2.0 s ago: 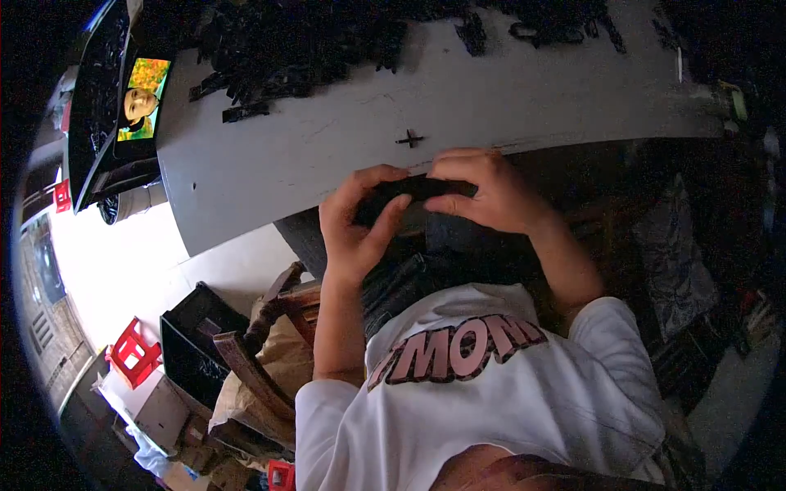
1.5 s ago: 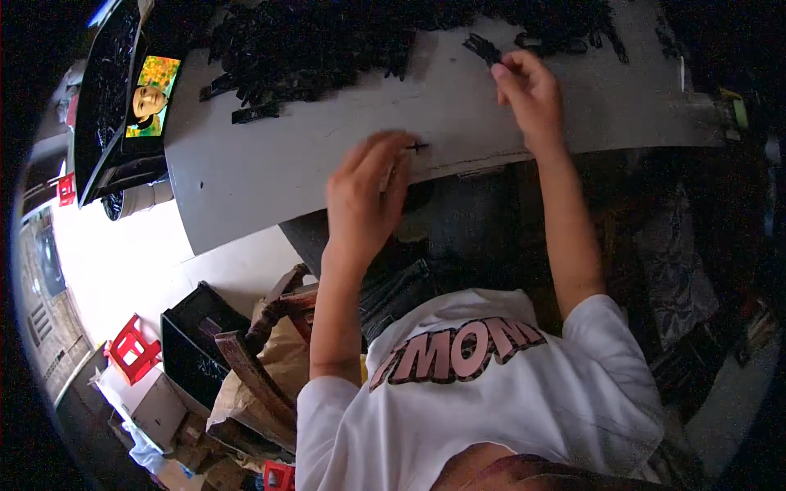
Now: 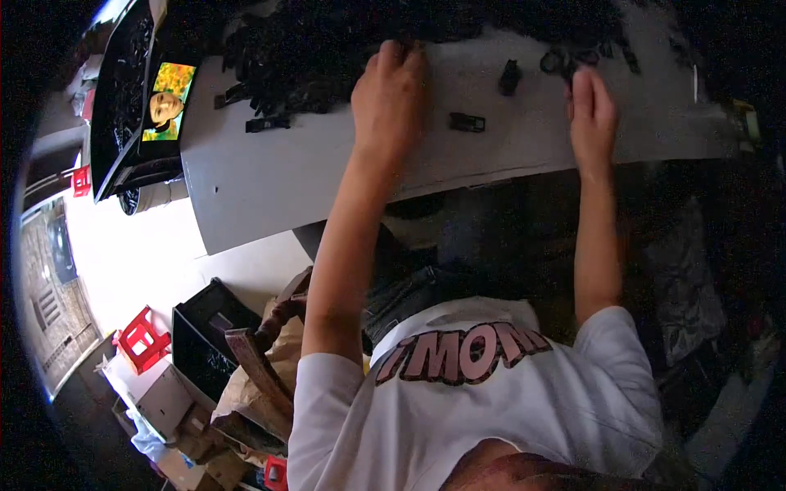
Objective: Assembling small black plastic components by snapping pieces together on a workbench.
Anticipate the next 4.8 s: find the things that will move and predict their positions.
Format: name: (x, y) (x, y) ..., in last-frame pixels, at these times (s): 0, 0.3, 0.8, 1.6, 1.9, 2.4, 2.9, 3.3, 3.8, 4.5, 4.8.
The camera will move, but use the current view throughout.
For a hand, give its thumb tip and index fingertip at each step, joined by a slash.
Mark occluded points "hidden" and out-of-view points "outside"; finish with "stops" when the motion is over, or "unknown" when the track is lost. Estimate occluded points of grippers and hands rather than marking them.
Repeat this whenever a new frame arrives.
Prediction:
black slotted plastic insert: (467, 122) (467, 122) (468, 120) (454, 123) (432, 162) hidden hidden hidden hidden hidden hidden
black plastic cap: (574, 71) (535, 114) (485, 124) (470, 130) (452, 167) (448, 181) hidden hidden hidden hidden hidden
long black plastic clip body: hidden (403, 115) (414, 201) (417, 169) (407, 164) (420, 176) (412, 143) (424, 134) (421, 128) hidden hidden
black slotted plastic insert: (510, 77) (510, 77) (510, 77) (510, 77) (510, 77) (510, 77) (496, 93) (473, 133) (464, 122) (476, 124) (476, 124)
left hand: (416, 74)/(415, 59) (403, 117)/(387, 84) (408, 203)/(412, 180) (408, 185)/(407, 159) (410, 176)/(406, 151) (422, 184)/(419, 156) (435, 128)/(430, 105) (456, 128)/(453, 118) (446, 117)/(440, 112) (440, 104)/(432, 79) (411, 78)/(398, 69)
right hand: (569, 76)/(564, 71) (546, 115)/(566, 122) (478, 132)/(477, 105) (465, 133)/(465, 109) (448, 172)/(436, 144) (447, 195)/(456, 179) (493, 112)/(498, 76) (468, 160)/(474, 103) (506, 104)/(493, 88) (537, 76)/(531, 56) (555, 81)/(549, 60)

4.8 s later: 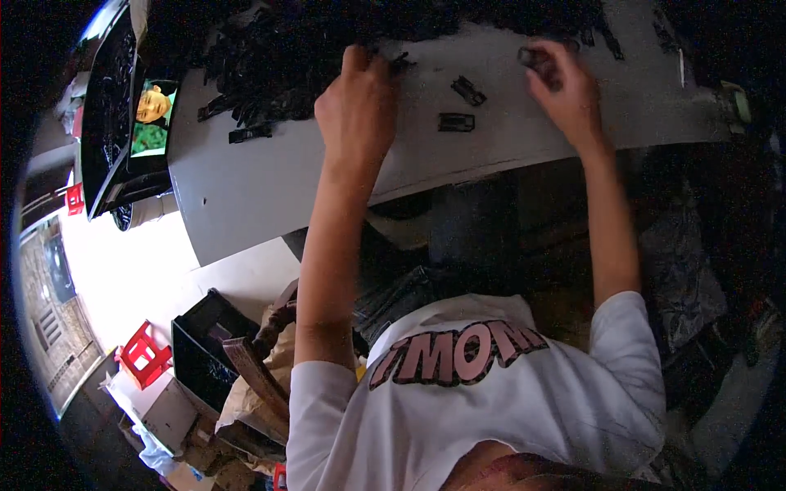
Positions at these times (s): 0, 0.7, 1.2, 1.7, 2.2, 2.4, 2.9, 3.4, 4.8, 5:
black slotted plastic insert: (468, 91) (468, 85) (483, 71) (437, 130) hidden hidden hidden hidden hidden hidden
black plastic cap: (536, 59) (484, 94) (494, 79) (453, 130) (446, 157) (443, 170) (465, 169) hidden hidden hidden
long black plastic clip body: (393, 66) (395, 157) (409, 149) (405, 143) (405, 156) (414, 171) (439, 168) (358, 145) hidden hidden
left hand: (390, 79)/(377, 70) (387, 168)/(379, 138) (397, 139)/(395, 134) (395, 134)/(393, 134) (420, 157)/(410, 137) (419, 170)/(408, 144) (438, 179)/(444, 151) (363, 117)/(361, 108) (389, 161)/(382, 170) (391, 156)/(384, 163)
right hand: (537, 72)/(530, 51) (472, 90)/(486, 75) (487, 83)/(495, 56) (465, 132)/(457, 103) (455, 164)/(436, 138) (458, 185)/(454, 151) (463, 188)/(469, 174) (575, 74)/(556, 53) (467, 130)/(456, 105) (456, 139)/(447, 114)

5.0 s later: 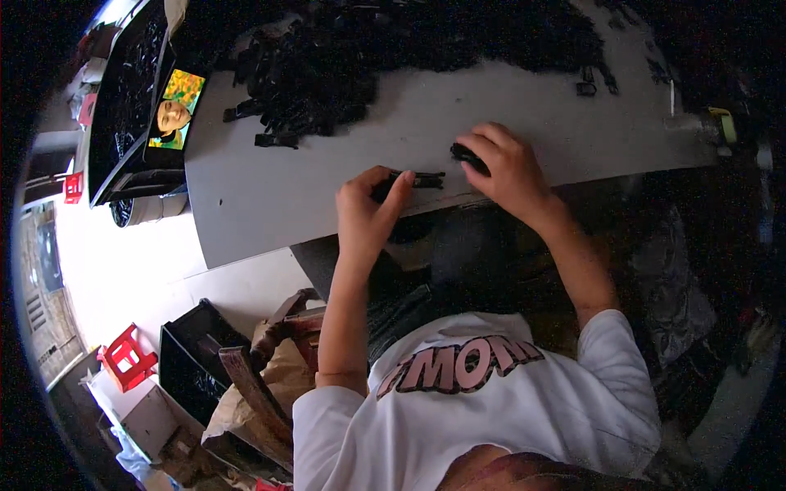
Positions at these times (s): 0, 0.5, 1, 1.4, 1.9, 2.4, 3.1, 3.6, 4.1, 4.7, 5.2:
long black plastic clip body: (415, 180) (403, 185) (427, 222) hidden hidden hidden hidden hidden hidden hidden hidden
black plastic cap: (475, 161) (428, 181) hidden hidden hidden hidden hidden hidden hidden hidden hidden
black slotted plastic insert: hidden hidden hidden (466, 65) (476, 94) (473, 116) (499, 120) (499, 120) (475, 137) (453, 147) (451, 148)
black slotted plastic insert: hidden hidden hidden hidden hidden (453, 121) (447, 135) (458, 102) stops
black plastic cap: (586, 88) (586, 88) (586, 88) (586, 88) (586, 88) (586, 88) (586, 88) (586, 88) (557, 121) (468, 150) (466, 149)
long black plastic clip body: (276, 140) (276, 140) (276, 140) (276, 140) (276, 140) (276, 140) (276, 140) (276, 140) (276, 140) (285, 144) (298, 159)
left hand: (411, 176)/(401, 183) (424, 184)/(402, 182) (420, 238)/(409, 220) (387, 219)/(390, 205) (463, 111)/(454, 90) (442, 110)/(447, 106) (445, 149)/(447, 123) (462, 124)/(456, 99) (458, 159)/(465, 143) (275, 158)/(277, 125) (292, 177)/(291, 154)
right hand: (468, 165)/(461, 141) (437, 190)/(434, 163) (462, 181)/(464, 167) (467, 66)/(466, 51) (479, 89)/(481, 81) (474, 110)/(471, 95) (500, 142)/(499, 107) (581, 100)/(586, 78) (555, 126)/(560, 107) (469, 154)/(460, 133) (474, 154)/(466, 131)

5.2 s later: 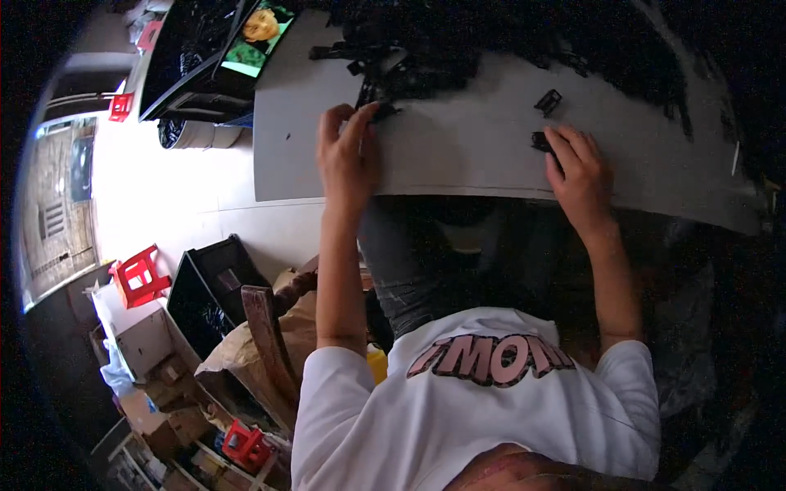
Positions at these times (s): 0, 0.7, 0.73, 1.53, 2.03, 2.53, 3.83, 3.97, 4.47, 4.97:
black plastic cap: (549, 147) (516, 166) (518, 167) (539, 174) hidden hidden hidden hidden hidden hidden
long black plastic clip body: (381, 113) (498, 157) (501, 157) (511, 165) hidden hidden hidden hidden hidden hidden
long black plastic clip body: hidden (366, 93) (366, 93) (366, 93) (366, 93) (356, 102) (477, 154) (478, 155) (489, 161) (492, 164)
black slotted plastic insert: hidden hidden hidden hidden hidden (630, 123) (551, 143) stops
black plastic cap: hidden hidden hidden hidden hidden hidden hidden hidden (602, 116) (590, 149)
left hand: (369, 129)/(373, 106) (490, 141)/(488, 138) (492, 142)/(491, 138) (507, 175)/(510, 149) (339, 104)/(329, 92) (348, 108)/(341, 94) (472, 160)/(466, 128) (473, 163)/(468, 133) (480, 170)/(481, 147) (485, 173)/(485, 152)
right hand: (551, 154)/(549, 130) (519, 172)/(517, 144) (520, 172)/(518, 144) (532, 177)/(542, 156) (672, 118)/(684, 106) (622, 142)/(628, 121) (552, 148)/(556, 128) (584, 129)/(587, 107) (601, 121)/(607, 103) (601, 163)/(599, 135)

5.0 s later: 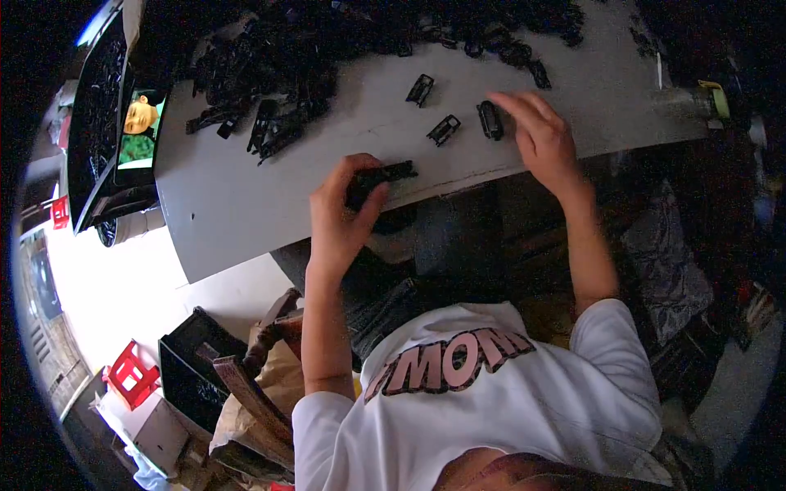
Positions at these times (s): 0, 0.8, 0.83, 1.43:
black slotted plastic insert: (443, 129) (420, 152) (415, 157) hidden
black plastic cap: (490, 119) (440, 155) (435, 160) (414, 177)
left hand: (380, 186)/(372, 166) (386, 186)/(383, 162) stops
right hand: (507, 128)/(496, 101) (444, 157)/(430, 132) (438, 163)/(424, 138) (420, 194)/(426, 173)

